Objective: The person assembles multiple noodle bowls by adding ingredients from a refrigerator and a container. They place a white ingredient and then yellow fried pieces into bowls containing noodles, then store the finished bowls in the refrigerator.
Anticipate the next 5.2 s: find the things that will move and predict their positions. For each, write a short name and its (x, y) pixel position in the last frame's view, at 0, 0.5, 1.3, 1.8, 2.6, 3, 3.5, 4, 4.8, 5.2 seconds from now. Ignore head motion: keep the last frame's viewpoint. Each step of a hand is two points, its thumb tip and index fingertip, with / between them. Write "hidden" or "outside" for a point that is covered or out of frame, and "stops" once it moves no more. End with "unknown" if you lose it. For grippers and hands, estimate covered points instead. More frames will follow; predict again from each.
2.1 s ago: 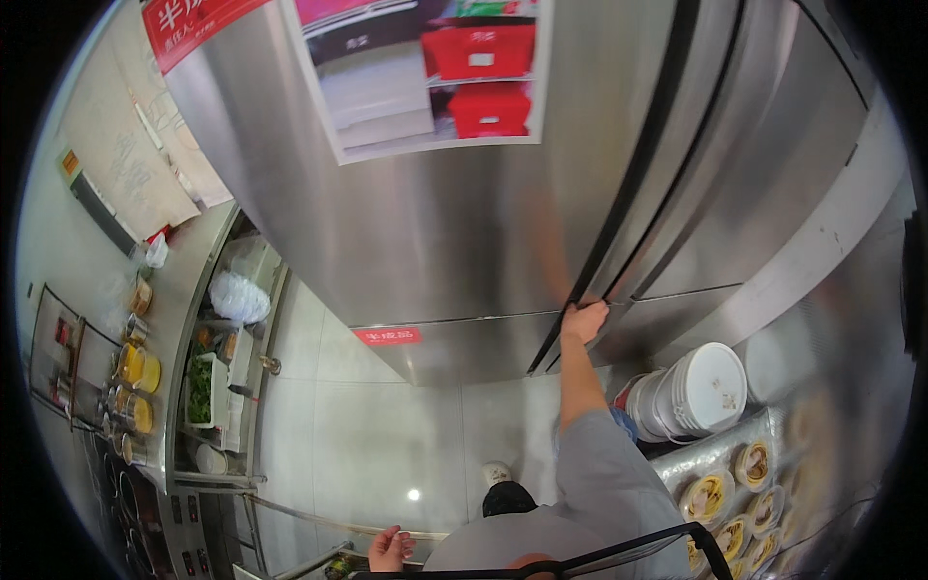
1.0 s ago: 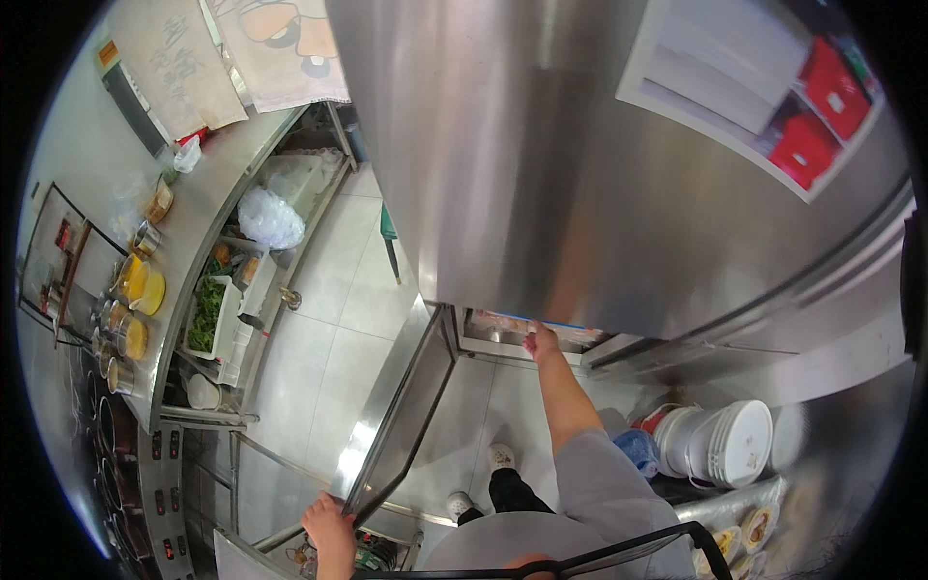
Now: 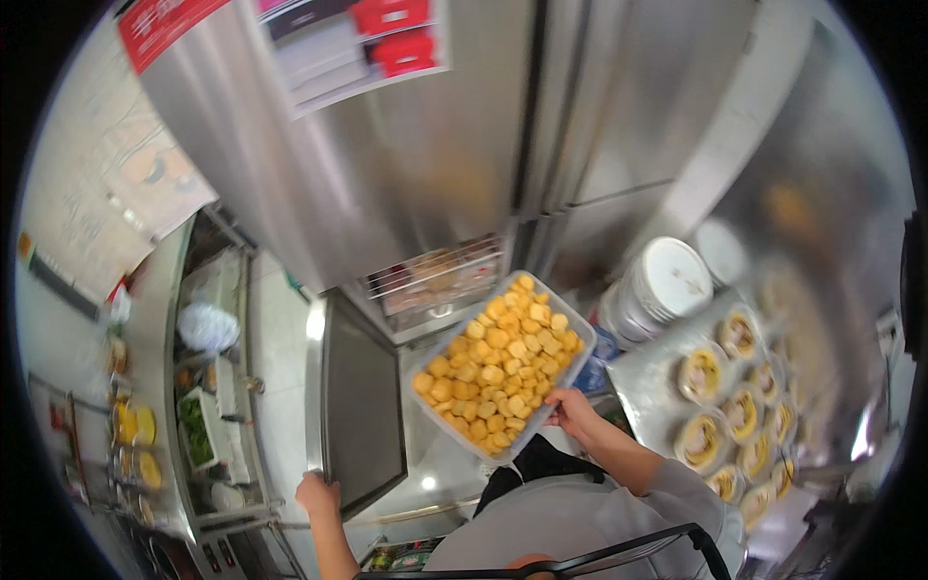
lower stainless steel refrigerator door: (357, 403) (500, 349) (539, 307) stops
clear plastic tub of yellow fried pieces: (502, 367) (718, 336) (774, 385) (790, 376) (767, 394) (759, 394) (755, 395) (764, 393) (770, 389) (764, 393)
handful of yellow fried pieces: hidden hidden hidden hidden (803, 407) (733, 494) stops
left hand: (335, 484)/(318, 478) (543, 403)/(538, 396) (691, 378)/(693, 355) (720, 365)/(732, 344) (709, 355)/(724, 353) stops
right hand: (547, 396)/(541, 395) (697, 387)/(688, 382) (746, 378)/(770, 356) (737, 375)/(759, 361) (777, 414)/(791, 398) (731, 493)/(732, 491) (748, 485)/(744, 485) (775, 401)/(790, 393) (730, 382)/(744, 356) (771, 391)/(783, 378)

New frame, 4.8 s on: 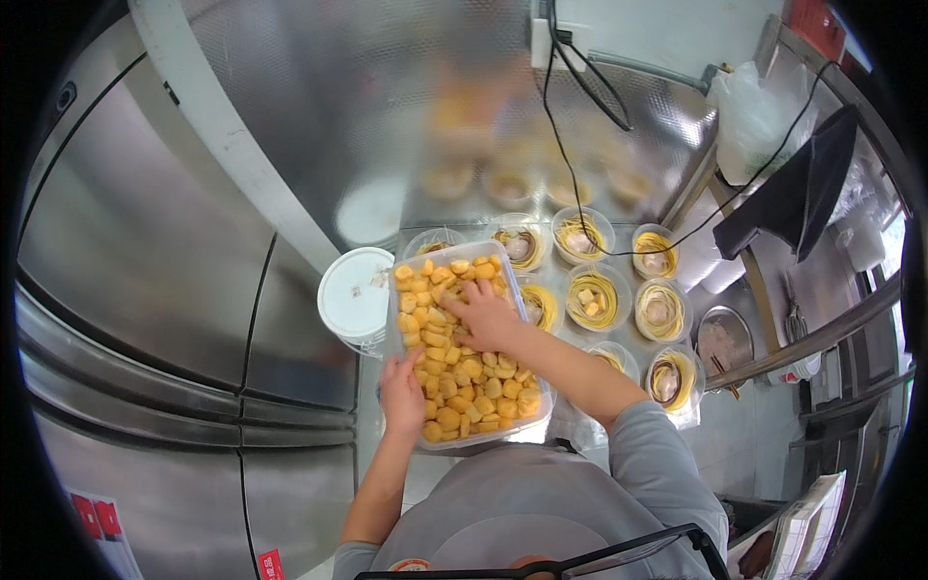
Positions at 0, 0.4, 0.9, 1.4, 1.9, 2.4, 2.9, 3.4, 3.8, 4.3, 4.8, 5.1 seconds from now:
handful of yellow fried pieces: hidden (496, 281) (626, 297) hidden hidden hidden hidden hidden hidden hidden hidden hidden
handful of yellow fried pieces: hidden hidden hidden hidden hidden hidden (538, 278) (535, 307) (534, 310) (572, 302) (690, 312) (625, 306)
right hand: (464, 337)/(448, 305) (500, 298)/(498, 271) (611, 300)/(624, 285) (465, 336)/(452, 290) (414, 349)/(406, 314) (437, 332)/(419, 319) (528, 291)/(529, 268) (535, 312)/(528, 296) (538, 321)/(526, 305) (568, 306)/(567, 289) (680, 305)/(686, 301) (613, 304)/(621, 299)

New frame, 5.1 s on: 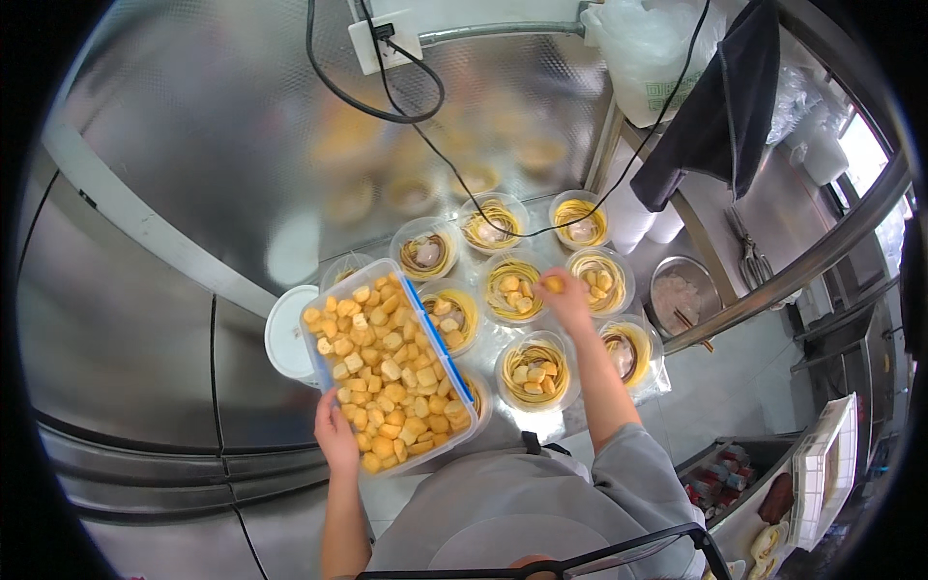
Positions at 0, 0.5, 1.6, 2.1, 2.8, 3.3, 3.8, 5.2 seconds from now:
handful of yellow fried pieces: hidden hidden (391, 294) (633, 342) (639, 348) (544, 288) (480, 207) hidden
right hand: (537, 287)/(545, 280) (376, 347)/(362, 310) (385, 319)/(385, 289) (625, 340)/(633, 334) (636, 355)/(636, 343) (536, 287)/(537, 283) (455, 212)/(457, 196) (410, 234)/(413, 238)

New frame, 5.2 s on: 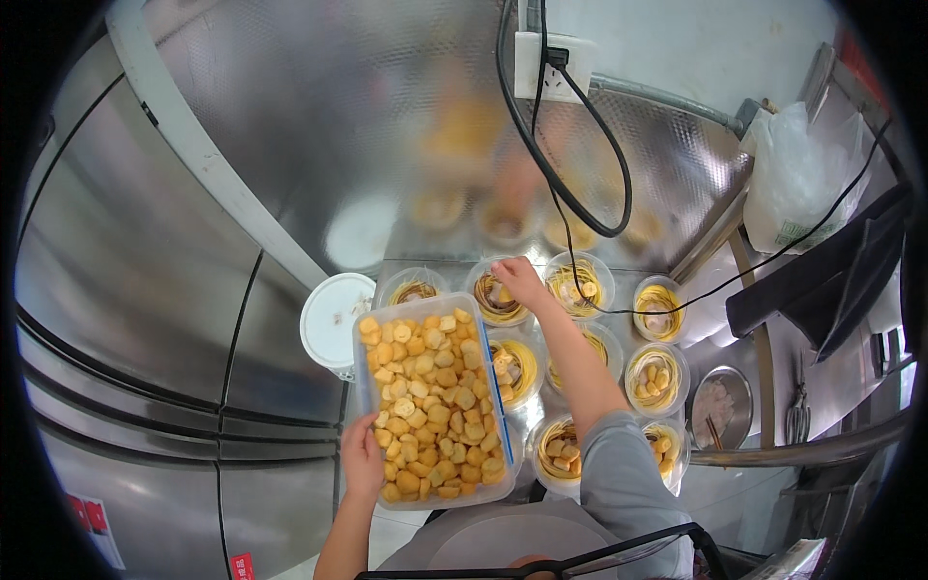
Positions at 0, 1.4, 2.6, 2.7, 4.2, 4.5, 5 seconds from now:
handful of yellow fried pieces: hidden hidden (439, 344) (451, 330) (615, 305) (667, 279) hidden
right hand: (492, 269)/(493, 273) (417, 387)/(399, 347) (438, 369)/(425, 345) (453, 354)/(442, 330) (597, 297)/(606, 290) (653, 279)/(663, 274) (581, 272)/(581, 258)

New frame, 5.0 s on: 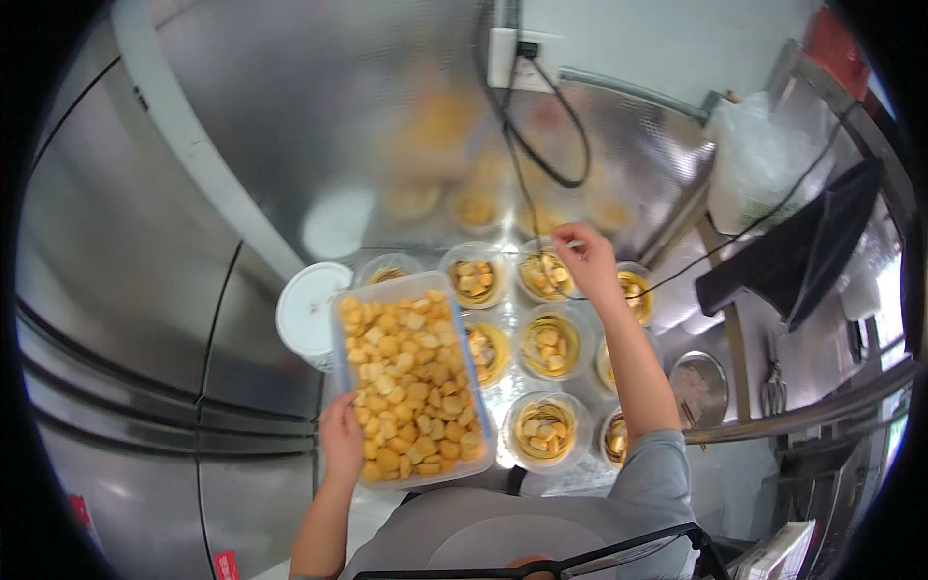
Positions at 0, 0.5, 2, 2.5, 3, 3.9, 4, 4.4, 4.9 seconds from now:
clear plastic tub of yellow fried pieces: (410, 381) (402, 385) (417, 377) (414, 382) (423, 384) (582, 402) stops
handful of yellow fried pieces: hidden hidden (638, 304) (593, 350) (611, 401) hidden hidden hidden hidden
left hand: (348, 411)/(354, 398) (353, 409)/(358, 396) (344, 406)/(350, 393) (342, 406)/(334, 380) (359, 394)/(366, 385) (484, 430)/(482, 413) (438, 433)/(440, 419) (343, 458)/(345, 453) (363, 467)/(367, 463)
right hand: (554, 252)/(555, 240) (394, 360)/(385, 332) (639, 293)/(643, 289) (591, 335)/(608, 324) (603, 374)/(601, 365) (548, 467)/(548, 411) (547, 469)/(540, 414) (551, 479)/(536, 426) (552, 454)/(549, 421)

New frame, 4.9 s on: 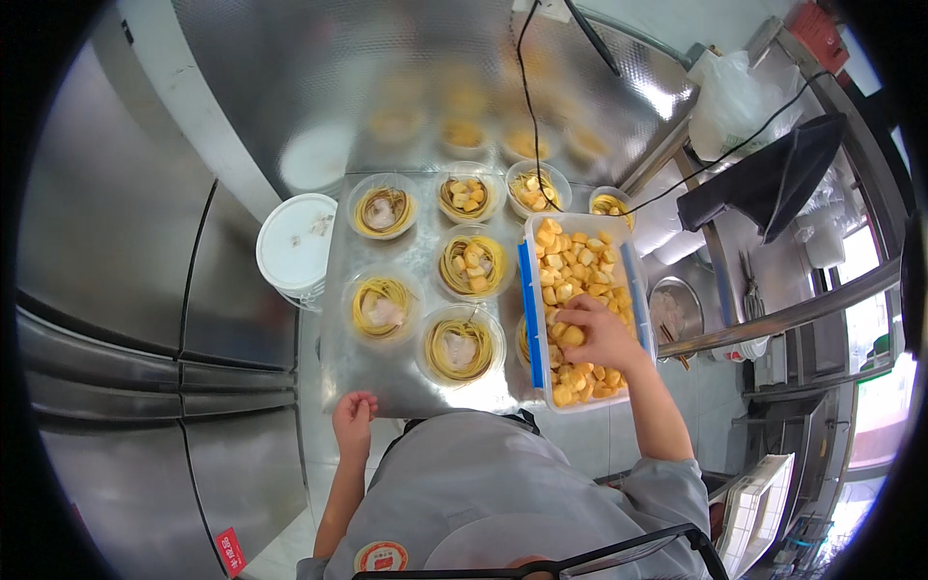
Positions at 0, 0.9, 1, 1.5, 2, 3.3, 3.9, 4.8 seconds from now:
clear plastic bowl of noodles: (460, 347) (460, 347) (460, 347) (460, 347) (460, 347) (433, 380) (451, 357) (451, 357)
handful of yellow fried pieces: (570, 333) (413, 303) (394, 298) (393, 307) (381, 206) hidden hidden hidden
left hand: (365, 401)/(368, 396) (351, 436)/(352, 430) (347, 438)/(348, 432) (352, 460)/(351, 455) (354, 486)/(353, 482) (408, 399)/(408, 379) (394, 353)/(393, 351) (364, 355)/(364, 341)
right hand: (567, 353)/(560, 321) (428, 311)/(408, 299) (408, 304)/(387, 291) (382, 290)/(378, 283) (367, 182)/(385, 181) (490, 339)/(485, 333) (437, 267)/(424, 243) (573, 308)/(573, 284)

